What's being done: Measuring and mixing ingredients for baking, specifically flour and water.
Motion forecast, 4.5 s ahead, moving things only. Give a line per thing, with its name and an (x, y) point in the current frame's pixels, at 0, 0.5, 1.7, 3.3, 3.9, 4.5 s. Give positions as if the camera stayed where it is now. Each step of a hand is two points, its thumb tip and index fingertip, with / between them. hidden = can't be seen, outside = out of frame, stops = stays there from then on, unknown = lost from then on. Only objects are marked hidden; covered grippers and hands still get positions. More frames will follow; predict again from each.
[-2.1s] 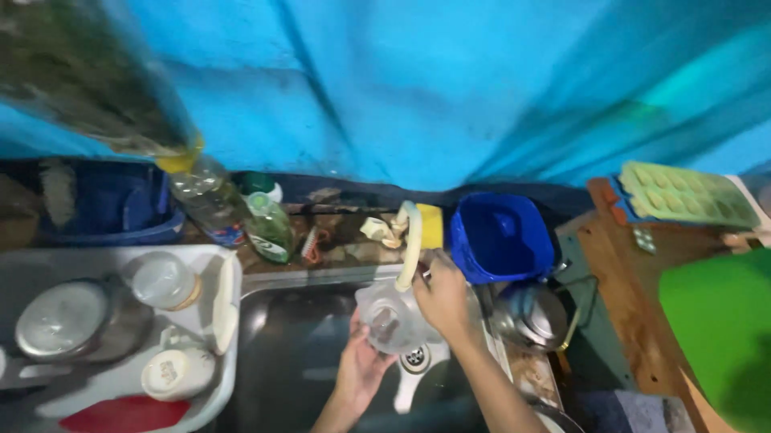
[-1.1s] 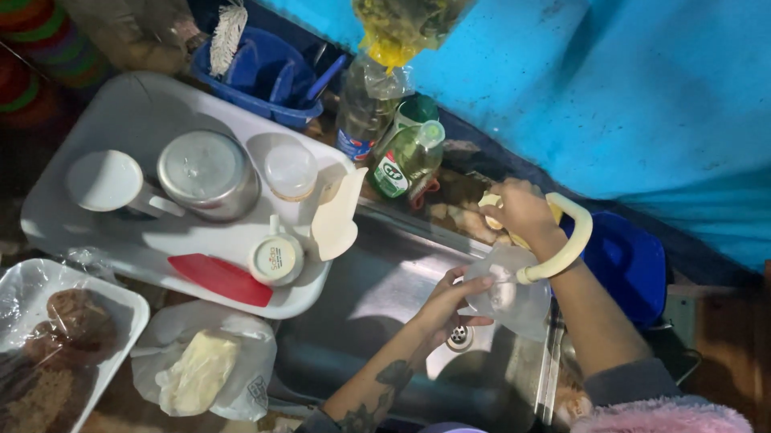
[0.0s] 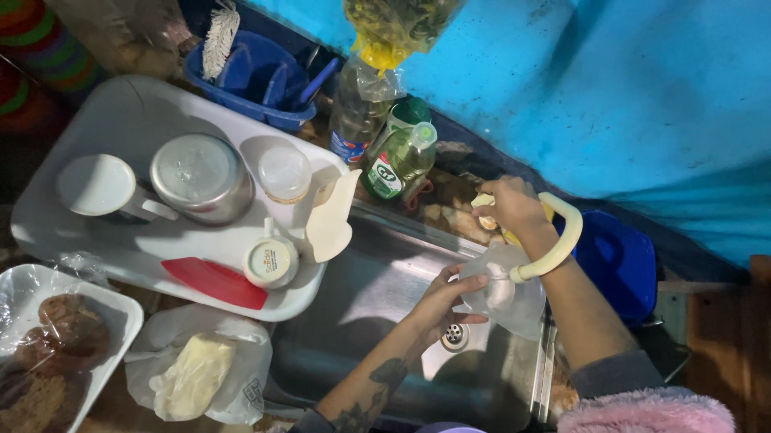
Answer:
clear plastic measuring jug: (505, 292) (507, 293) (519, 368) outside outside outside
cream tap handle: (485, 204) (488, 204) (559, 313) stops
left hand: (484, 279)/(472, 266) (483, 280)/(473, 268) (441, 359)/(431, 328) (319, 397)/(336, 393) outside/(346, 422) outside/(362, 426)
right hand: (475, 215)/(483, 189) (473, 212)/(487, 190) (552, 362)/(530, 348) outside outside outside

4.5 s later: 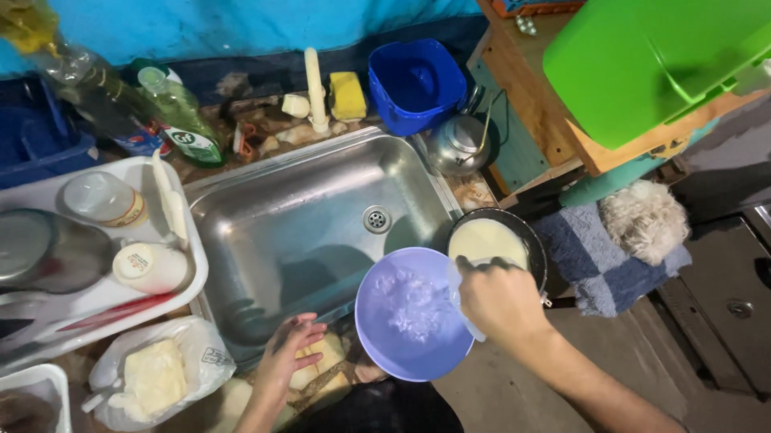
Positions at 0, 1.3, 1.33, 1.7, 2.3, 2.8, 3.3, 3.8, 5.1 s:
clear plastic measuring jug: (472, 292) (267, 338) (233, 336) outside outside outside stops
purple mixing bowl: (414, 314) (414, 314) (414, 314) (414, 314) (414, 314) (414, 314) (414, 324) (355, 354) outside
left hand: (302, 322)/(312, 318) (314, 361)/(247, 296) (279, 352)/(205, 296) outside outside (251, 351)/(221, 324) (379, 355)/(371, 327) (338, 403)/(331, 375) outside
right hand: (469, 284)/(460, 260) (422, 303)/(397, 292) (419, 308)/(404, 296) (410, 342)/(413, 308) (415, 336)/(418, 318) (404, 341)/(398, 330) (407, 325)/(406, 321) (383, 402)/(364, 398) outside

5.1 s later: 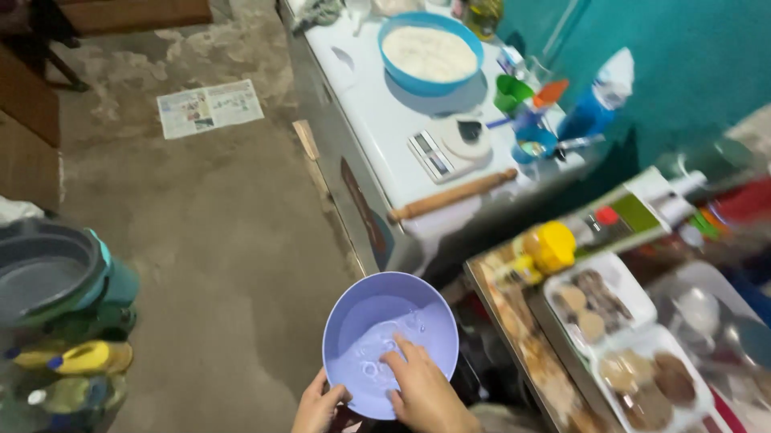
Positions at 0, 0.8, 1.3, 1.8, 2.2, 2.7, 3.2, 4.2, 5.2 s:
purple mixing bowl: (390, 344) (330, 92) (355, 46) (382, 67) (383, 48) (395, 42) (410, 34) (408, 25) (398, 2)
blue bowl of flour: (430, 53) (430, 53) (430, 53) (430, 53) (429, 37) (434, 22) (436, 1) outside outside
left hand: (345, 390)/(346, 361) (322, 202)/(330, 192) (340, 147)/(355, 142) (350, 160)/(365, 155) (395, 76)/(394, 81) (398, 66)/(402, 70) (401, 54)/(403, 69) (391, 99)/(396, 109) (340, 55)/(344, 52)
right hand: (402, 390)/(385, 362) (339, 167)/(340, 165) (363, 132)/(361, 127) (388, 123)/(390, 124) (398, 126)/(401, 125) (410, 118)/(415, 117) (422, 107)/(425, 109) (407, 92)/(413, 93) (398, 102)/(406, 86)

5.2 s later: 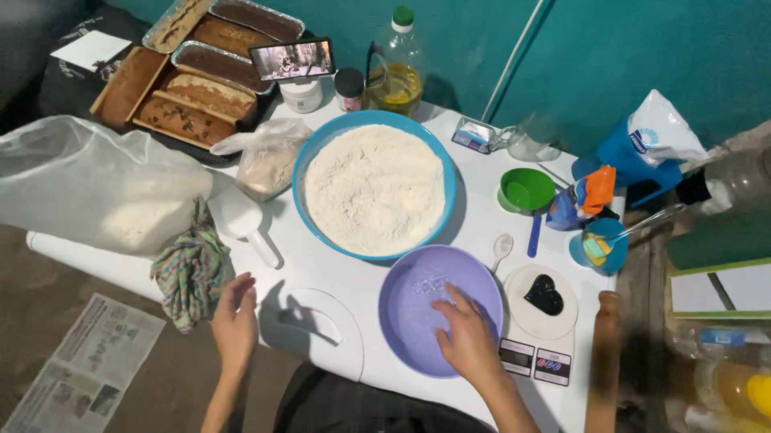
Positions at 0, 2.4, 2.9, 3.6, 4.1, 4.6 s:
multicolored striped dishcloth: (193, 274) (201, 346) (235, 348) (275, 351) (265, 330) (278, 322)
left hand: (251, 292)/(247, 277) (153, 362)/(179, 342) unknown
right hand: (433, 327)/(433, 307) (228, 404)/(209, 379) unknown

